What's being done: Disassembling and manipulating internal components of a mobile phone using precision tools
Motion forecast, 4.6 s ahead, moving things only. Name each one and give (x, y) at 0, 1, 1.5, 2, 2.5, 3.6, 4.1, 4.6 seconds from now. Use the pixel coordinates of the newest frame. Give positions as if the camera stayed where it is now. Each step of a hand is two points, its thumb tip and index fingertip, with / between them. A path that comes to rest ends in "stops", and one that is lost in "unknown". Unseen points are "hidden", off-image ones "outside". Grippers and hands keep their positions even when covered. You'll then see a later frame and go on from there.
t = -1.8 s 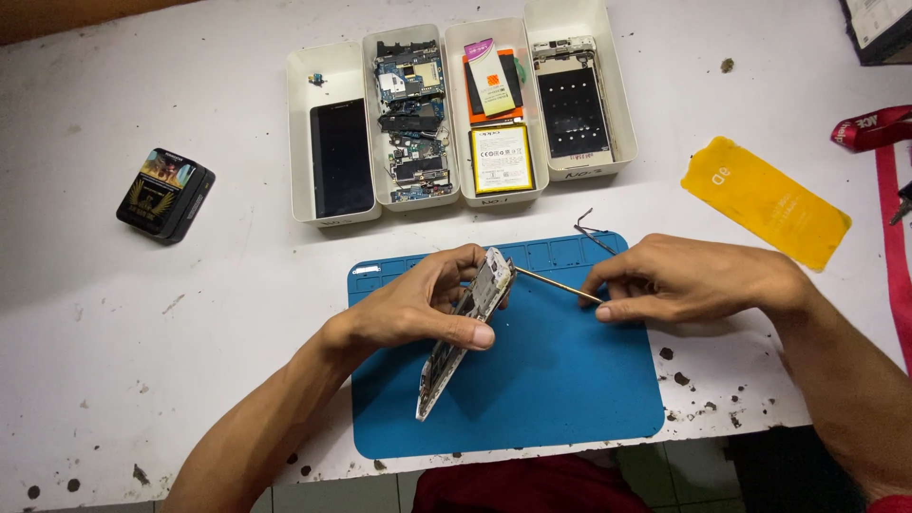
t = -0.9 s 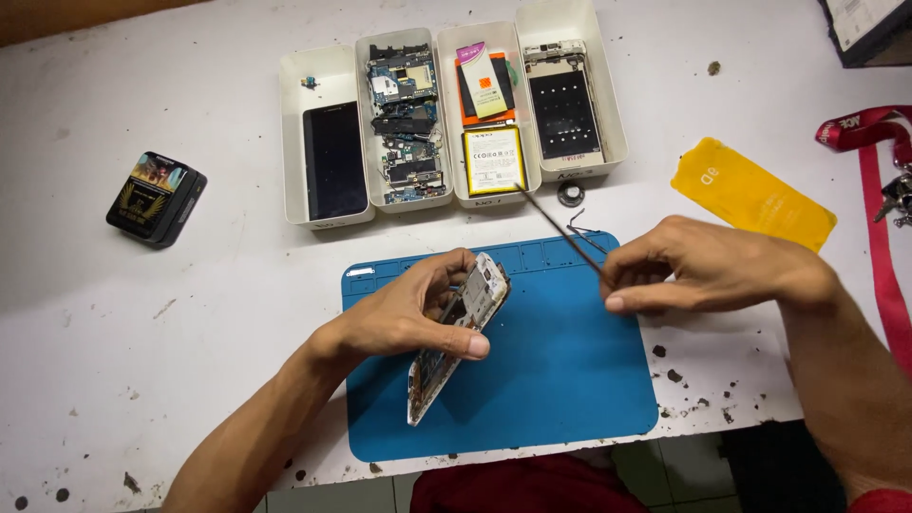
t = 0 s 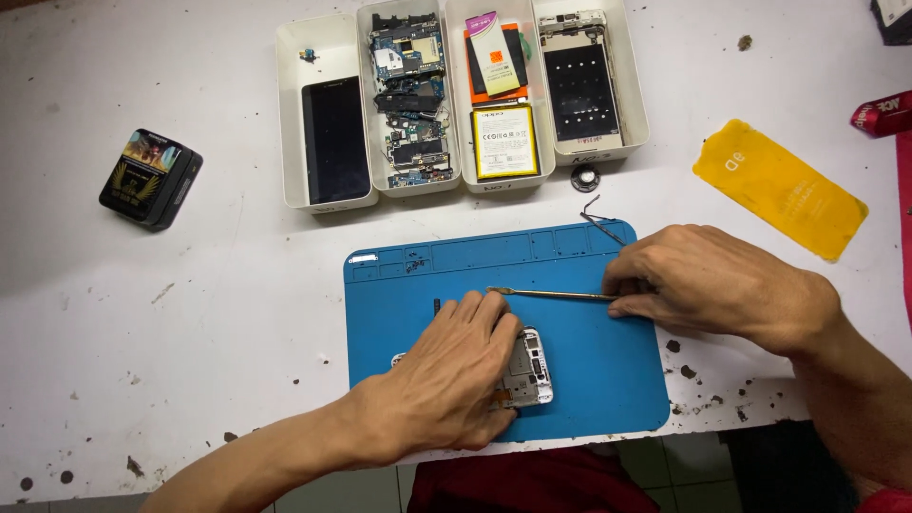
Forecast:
opened white phone chassis: (475, 370) (494, 359) (496, 365) (497, 364) (494, 365) (501, 365) (500, 358) (495, 340)
small round metal magnet: (586, 178) (586, 178) (584, 184) (517, 233) (481, 251) stops
left hand: (512, 415)/(504, 350) (536, 404)/(542, 334) (525, 413)/(537, 350) (530, 417)/(541, 358) (411, 256)/(408, 267) (452, 299)/(429, 317) (462, 320)/(447, 306) (495, 391)/(513, 321)
right hand: (611, 313)/(617, 306) (583, 205)/(600, 158) (576, 196)/(590, 171) (517, 253)/(510, 219) (490, 263)/(473, 236) (538, 400)/(517, 322) (538, 395)/(520, 318) (599, 349)/(566, 267)

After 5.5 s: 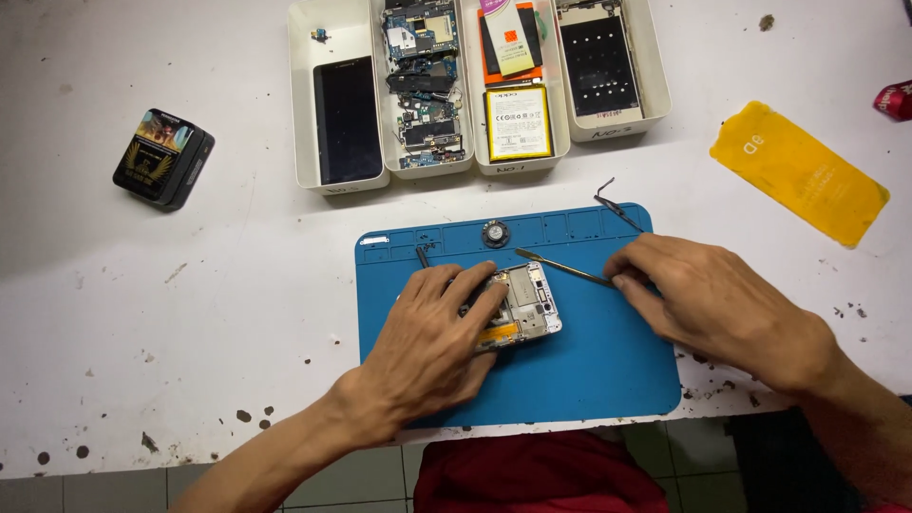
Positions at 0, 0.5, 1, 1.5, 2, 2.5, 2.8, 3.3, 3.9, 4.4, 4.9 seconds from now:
opened white phone chassis: (489, 312) (496, 307) (480, 285) (475, 285) (476, 284) (483, 290) (487, 288) (486, 294) (475, 283) (469, 281) (476, 294)
metal pry tool: (598, 279) (621, 268) (690, 249) (684, 238) (690, 241) (697, 247) (699, 256) (714, 262) (707, 260) (694, 266) (679, 260)
left hand: (484, 350)/(503, 287) (518, 349)/(514, 264) (496, 321)/(503, 251) (495, 320)/(502, 249) (494, 321)/(503, 249) (501, 329)/(507, 255) (505, 329)/(509, 254) (502, 333)/(512, 261) (489, 320)/(507, 254) (483, 315)/(503, 255) (492, 331)/(510, 264)
right hand: (618, 287)/(607, 272) (613, 279)/(600, 258) (633, 272)/(631, 250) (615, 265)/(612, 246) (625, 270)/(618, 250) (641, 283)/(618, 257) (629, 304)/(611, 267) (635, 285)/(619, 273) (623, 271)/(606, 264) (607, 262)/(598, 262) (605, 285)/(583, 279)

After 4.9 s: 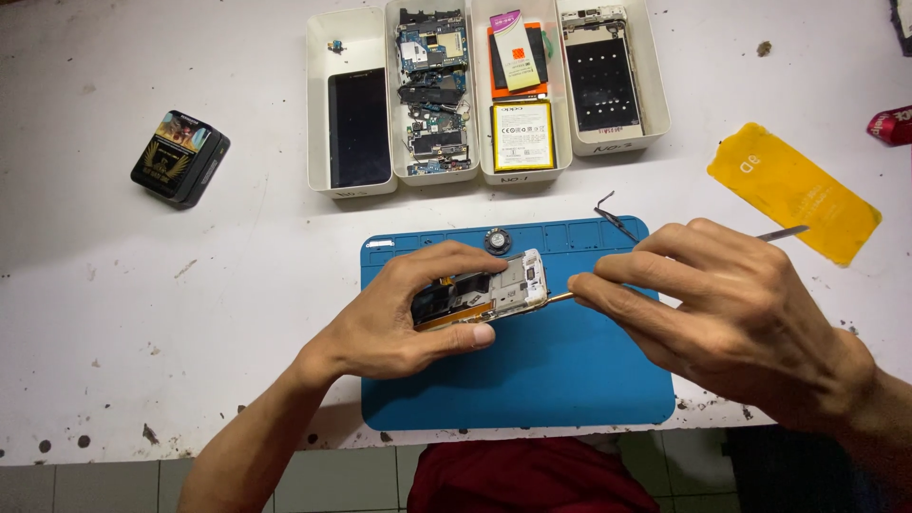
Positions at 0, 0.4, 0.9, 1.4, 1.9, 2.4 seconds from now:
opened white phone chassis: (477, 296) (490, 291) (490, 293) (494, 308) stops
metal pry tool: (670, 265) (687, 282) (646, 313) (614, 351) stops
left hand: (492, 332)/(511, 270) (511, 327)/(508, 254) (525, 326)/(494, 246) (521, 337)/(512, 253) (523, 330)/(526, 255) (526, 332)/(525, 256)
right hand: (602, 291)/(580, 285) (545, 298)/(607, 292) (590, 296)/(570, 291) (569, 341)/(563, 314) (581, 345)/(560, 319) (579, 348)/(562, 321)

